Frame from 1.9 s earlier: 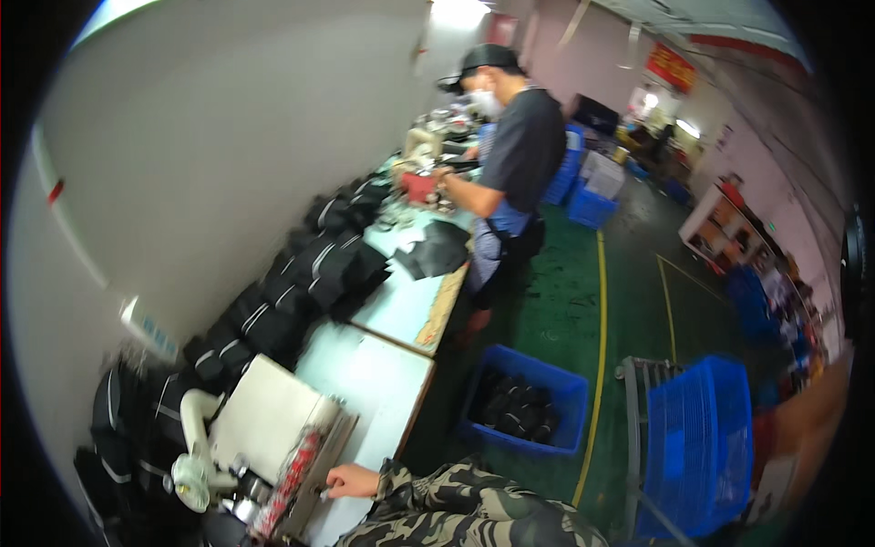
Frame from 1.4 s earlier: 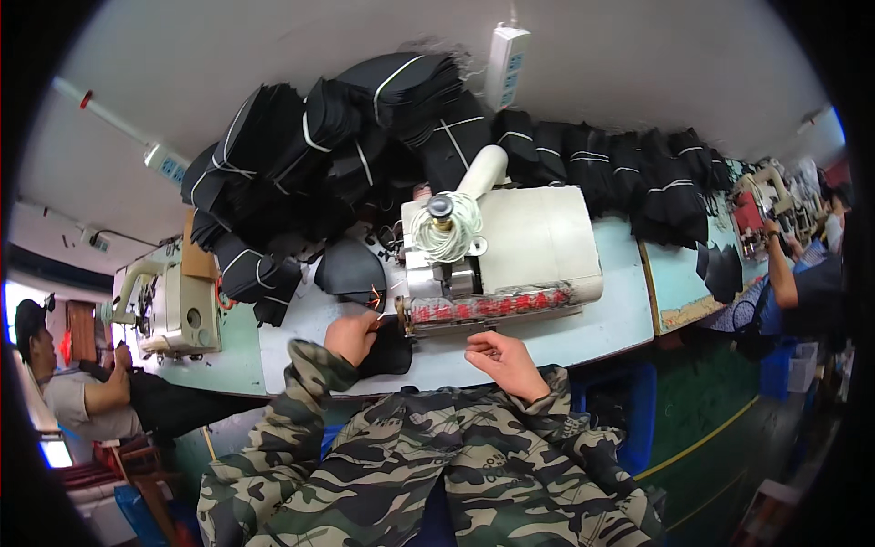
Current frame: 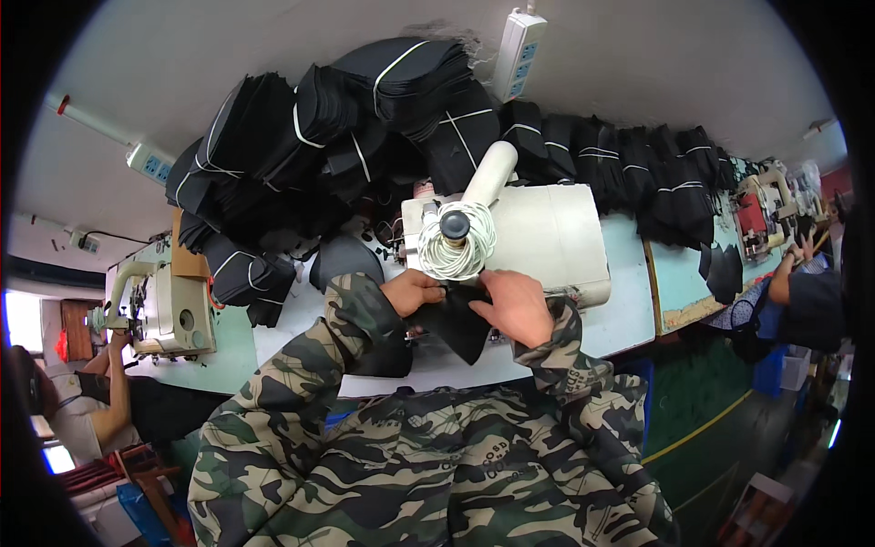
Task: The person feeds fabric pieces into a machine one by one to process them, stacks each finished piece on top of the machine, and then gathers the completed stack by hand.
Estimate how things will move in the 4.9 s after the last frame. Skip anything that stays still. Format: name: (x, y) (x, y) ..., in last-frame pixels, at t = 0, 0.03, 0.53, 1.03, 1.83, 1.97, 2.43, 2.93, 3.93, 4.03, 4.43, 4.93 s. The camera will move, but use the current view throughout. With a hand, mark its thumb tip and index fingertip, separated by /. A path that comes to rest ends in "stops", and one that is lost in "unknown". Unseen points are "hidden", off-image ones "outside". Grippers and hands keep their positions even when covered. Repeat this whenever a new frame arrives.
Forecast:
black fabric piece: (455, 321) (457, 323) (562, 238) (546, 250) (546, 250) (546, 250) hidden hidden hidden hidden hidden hidden
black fabric piece: (387, 358) (387, 358) (387, 358) (391, 372) (451, 321) (462, 324) (557, 250) (557, 250) (557, 250) (557, 250) hidden hidden
black fabric piece: hidden hidden hidden hidden (386, 355) (386, 355) (386, 355) (385, 351) (458, 321) (467, 323) (552, 248) (552, 248)
left hand: (443, 288)/(445, 296) (439, 290)/(441, 299) (376, 338)/(364, 323) (393, 360)/(395, 352) (440, 294)/(449, 293) (436, 292)/(440, 296) (376, 342)/(367, 321) (368, 339)/(365, 330) (434, 294)/(440, 294) (435, 293)/(439, 296) (374, 329)/(364, 316) (384, 351)/(387, 345)
right hand: (477, 303)/(487, 285) (478, 306)/(488, 291) (547, 298)/(549, 279) (452, 363)/(456, 351) (474, 305)/(485, 288) (480, 315)/(487, 301) (540, 298)/(546, 284) (476, 268)/(494, 214) (478, 314)/(485, 298) (490, 322)/(495, 309) (543, 298)/(546, 279) (465, 313)/(472, 311)

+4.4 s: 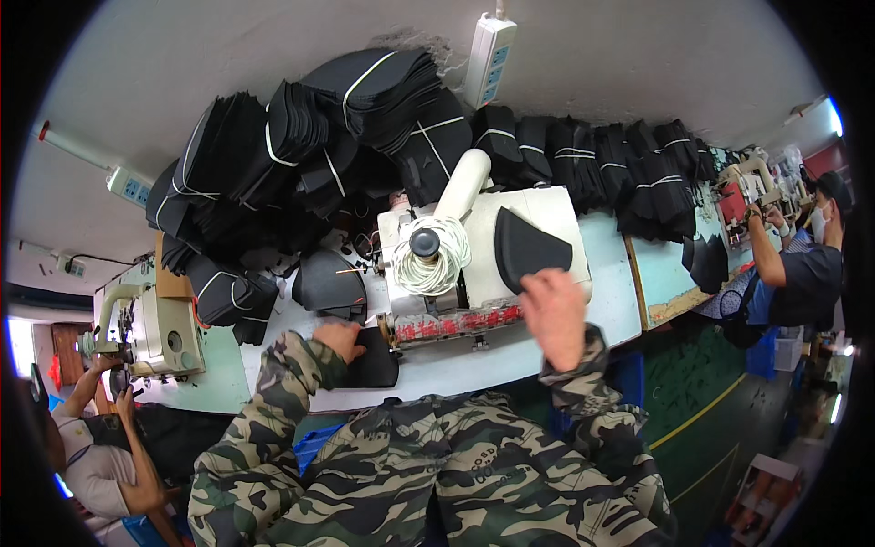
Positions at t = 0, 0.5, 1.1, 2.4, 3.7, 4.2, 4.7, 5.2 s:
black fabric piece: (372, 361) (371, 379) (422, 337) (544, 260) (544, 260) hidden hidden hidden
black fabric piece: hidden hidden (372, 378) (404, 361) (475, 325) (541, 258) stops
black fabric piece: hidden hidden hidden hidden (373, 363) (373, 363) (373, 366) (398, 348)
left hand: (363, 340)/(353, 327) (374, 362)/(376, 356) (421, 307)/(428, 308) (406, 338)/(403, 344) (394, 286)/(394, 292) (362, 353)/(354, 334) (364, 358)/(361, 347) (396, 324)/(399, 333)
right hand: (526, 304)/(528, 285) (450, 321)/(457, 319) (462, 307)/(468, 289) (427, 355)/(439, 352) (508, 328)/(511, 316) (422, 293)/(442, 241) (394, 252)/(405, 230) (469, 310)/(471, 299)

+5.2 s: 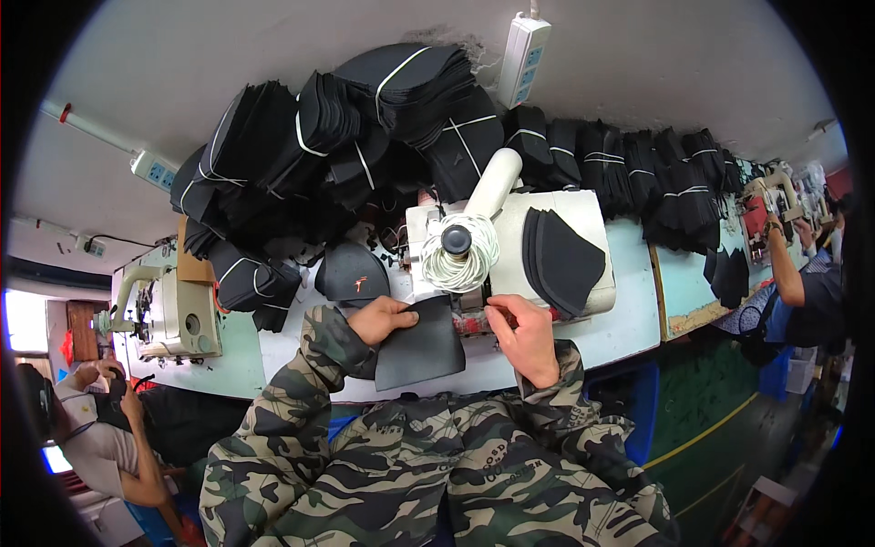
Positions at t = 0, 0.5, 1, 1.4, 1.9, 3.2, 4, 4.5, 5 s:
black fabric piece: (418, 345) (440, 337) (484, 328) (571, 262) stops
black fabric piece: hidden hidden (389, 356) (389, 356) (389, 356) (389, 356) (381, 366) (423, 354) (421, 341)
left hand: (417, 320)/(419, 329) (438, 308)/(443, 313) (434, 288)/(435, 296) (387, 256)/(393, 259) (388, 245)/(391, 267) (391, 261)/(391, 247) (375, 346)/(377, 342) (418, 331)/(427, 329) (425, 312)/(428, 319)
right hand: (493, 310)/(495, 298) (483, 308)/(491, 289) (511, 333)/(515, 319) (546, 316)/(554, 303) (489, 343)/(496, 338) (486, 340)/(489, 347) (482, 339)/(486, 343) (459, 348)/(464, 348) (485, 318)/(490, 309)

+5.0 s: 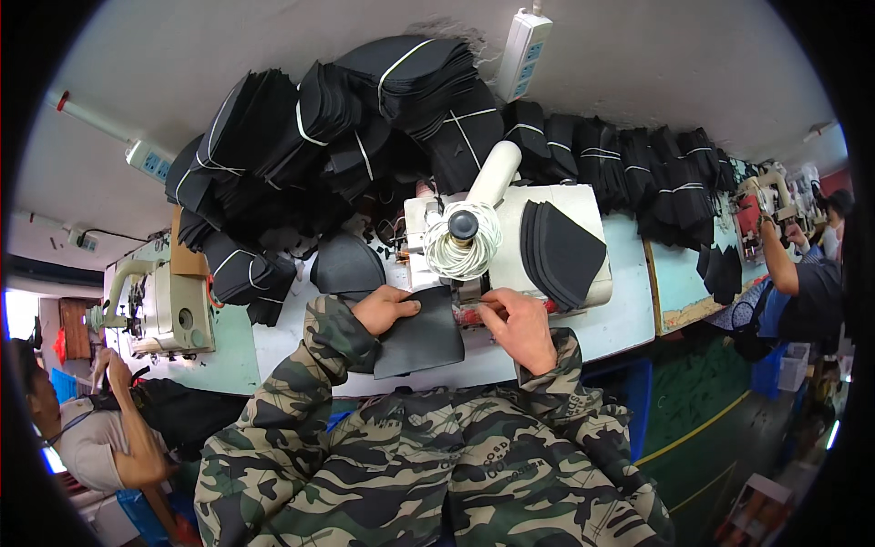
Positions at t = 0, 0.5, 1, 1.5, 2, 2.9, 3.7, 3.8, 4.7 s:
black fabric piece: (418, 334) (471, 323) (572, 254) (572, 254) (572, 254) (572, 254) hidden hidden hidden
black fabric piece: hidden (387, 351) (387, 351) (422, 358) (418, 341) (500, 319) (570, 258) stops
black fabric piece: hidden hidden hidden hidden hidden (391, 351) (391, 351) (391, 351) (427, 364)
left hand: (423, 304)/(425, 311) (442, 288)/(441, 300) (382, 342)/(375, 321) (421, 338)/(428, 340) (417, 313)/(415, 317) (416, 277)/(414, 275) (385, 339)/(378, 325) (384, 339)/(378, 326) (430, 353)/(428, 342)
right hand: (483, 310)/(488, 301) (495, 321)/(501, 307) (523, 317)/(530, 300) (465, 304)/(477, 293) (491, 336)/(495, 326) (538, 318)/(541, 304) (476, 291)/(485, 286) (494, 276)/(503, 267) (466, 300)/(475, 297)

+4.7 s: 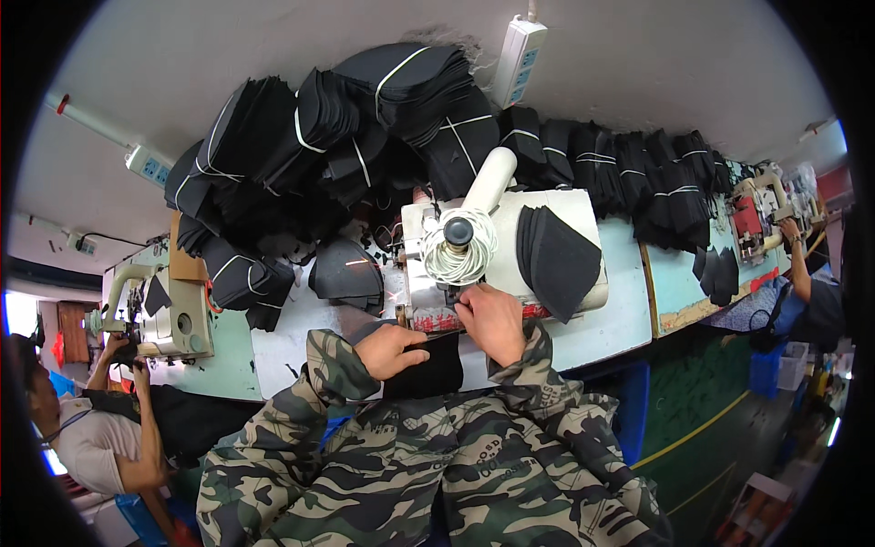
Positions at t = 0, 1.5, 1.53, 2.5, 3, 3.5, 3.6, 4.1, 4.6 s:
black fabric piece: (424, 368) (413, 358) (412, 358) (420, 342) (466, 326) (573, 256) stops
left hand: (427, 357)/(425, 346) (406, 337)/(412, 338) (409, 338)/(415, 339) (421, 311)/(418, 321) (436, 297)/(441, 298) (377, 341)/(374, 328) (377, 342)/(375, 328) (377, 340)/(376, 323) (373, 333)/(373, 326)
right hand: (461, 305)/(470, 301) (487, 335)/(497, 327) (469, 345)/(482, 334) (477, 309)/(485, 298) (482, 318)/(491, 304) (534, 313)/(540, 296) (494, 334)/(501, 315) (446, 247)/(442, 202) (496, 264)/(504, 241)

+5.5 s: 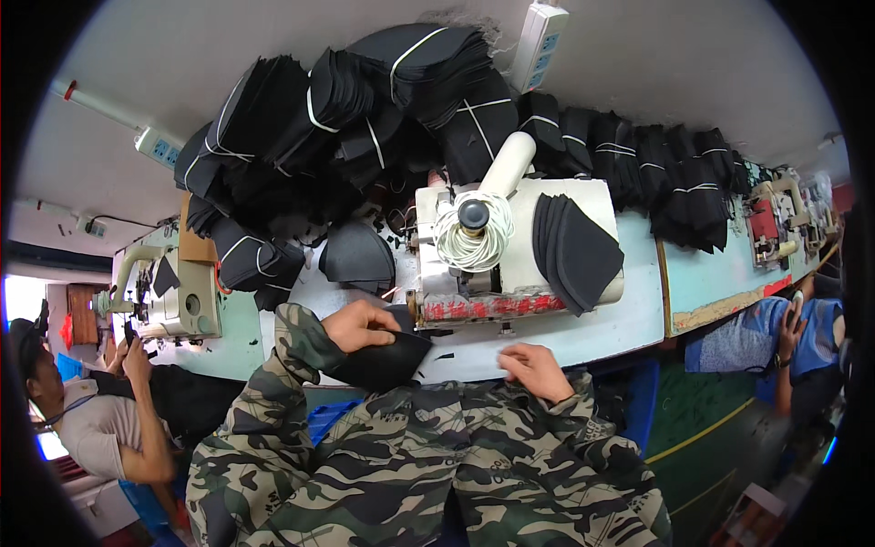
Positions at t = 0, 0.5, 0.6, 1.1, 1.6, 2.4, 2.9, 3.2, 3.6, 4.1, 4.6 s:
black fabric piece: (383, 358) (422, 326) (432, 325) (478, 316) (590, 253) (590, 253) (590, 253) hidden hidden hidden hidden
black fabric piece: hidden hidden hidden (396, 344) (396, 344) (453, 315) (511, 307) (591, 249) stops
black fabric piece: hidden hidden hidden hidden hidden (401, 345) (401, 345) (401, 345) (432, 354) (432, 330) (483, 314)
left hand: (387, 328)/(391, 322) (429, 294)/(421, 304) (438, 288)/(435, 296) (448, 281)/(451, 290) (387, 333)/(381, 315) (451, 285)/(457, 285) (415, 269)/(412, 271) (392, 333)/(386, 311) (423, 339)/(421, 338) (442, 291)/(440, 300) (446, 280)/(448, 286)
right hand: (501, 359)/(501, 356) (479, 303)/(485, 301) (489, 298)/(497, 285) (506, 316)/(514, 304) (525, 323)/(534, 304) (488, 292)/(498, 277) (554, 310)/(555, 292) (543, 310)/(555, 288) (453, 351)/(458, 340) (489, 298)/(497, 287) (499, 314)/(507, 303)

